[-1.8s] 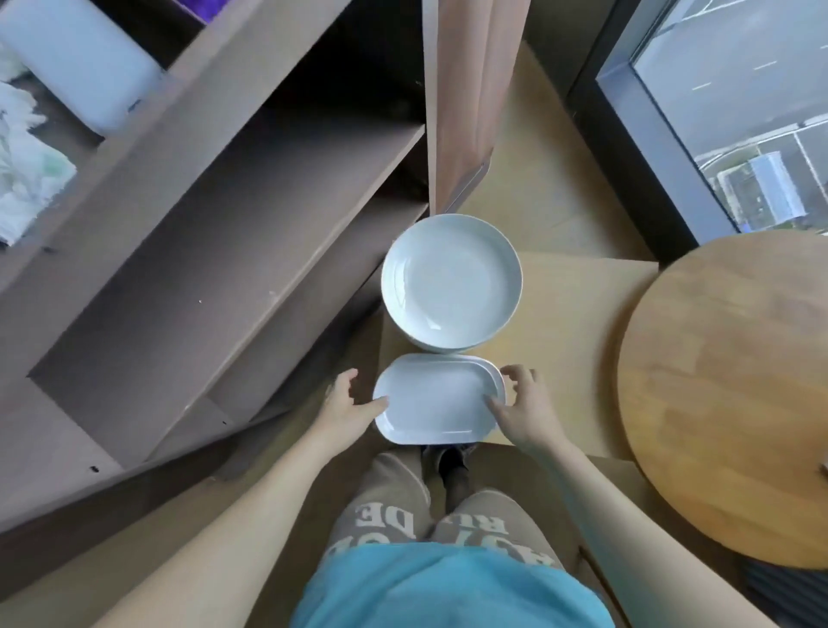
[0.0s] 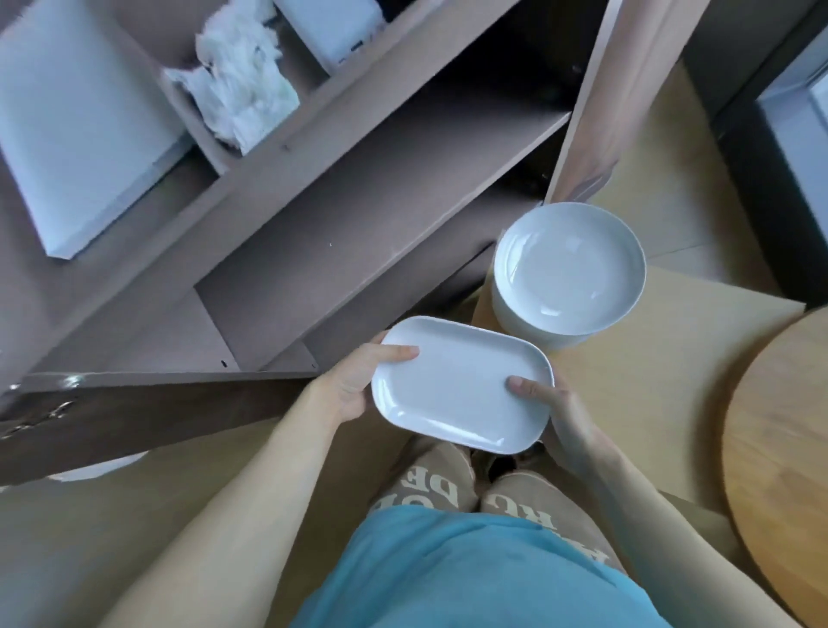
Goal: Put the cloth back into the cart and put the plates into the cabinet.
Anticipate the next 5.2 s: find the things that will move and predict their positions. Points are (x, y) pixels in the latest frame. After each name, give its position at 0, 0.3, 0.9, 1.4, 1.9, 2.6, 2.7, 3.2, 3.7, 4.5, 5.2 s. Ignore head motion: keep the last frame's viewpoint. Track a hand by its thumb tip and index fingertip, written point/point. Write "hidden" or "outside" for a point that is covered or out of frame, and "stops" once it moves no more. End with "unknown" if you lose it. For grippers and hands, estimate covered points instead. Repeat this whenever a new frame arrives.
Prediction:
stack of white oblong plates: (462, 385) (415, 334) (416, 235) (417, 160) (442, 146) (475, 104) stops
stack of white round plates: (569, 269) (569, 269) (569, 269) (569, 269) (569, 269) (569, 269) (569, 269) (566, 268) (558, 271) (544, 279) (364, 222)
left hand: (422, 355)/(423, 340) (366, 288)/(382, 292) unknown
right hand: (506, 382)/(504, 358) (460, 335)/(462, 312) unknown

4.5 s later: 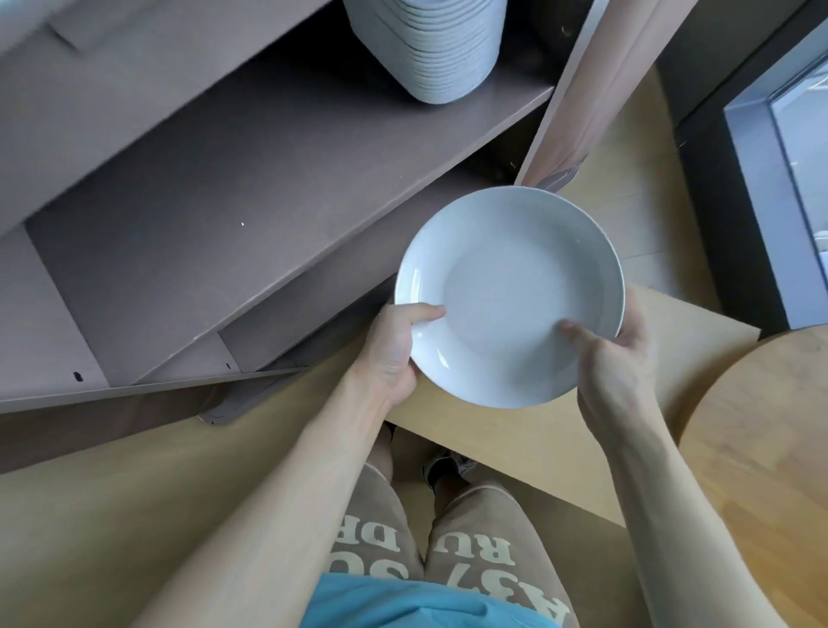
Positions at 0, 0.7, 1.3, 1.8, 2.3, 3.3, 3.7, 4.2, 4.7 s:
stack of white round plates: (510, 297) (275, 199) (266, 164) (272, 139) stops
stack of white round plates: hidden (504, 302) (504, 302) (504, 302) (504, 302) (450, 350) (231, 350) (166, 303) (140, 277)
left hand: (448, 319)/(455, 296) (232, 231)/(216, 191) (282, 192)/(208, 126) (294, 193)/(205, 146) (485, 335)/(441, 267) (412, 394)/(401, 344) (206, 420)/(189, 365) (130, 352)/(109, 313) (191, 316)/(11, 305)
right hand: (564, 334)/(582, 268) (342, 189)/(339, 112) (286, 124)/(332, 79) (352, 161)/(357, 57) (546, 328)/(594, 283) (491, 376)/(497, 334) (287, 366)/(290, 288) (209, 285)/(187, 240) (208, 302)/(170, 194)

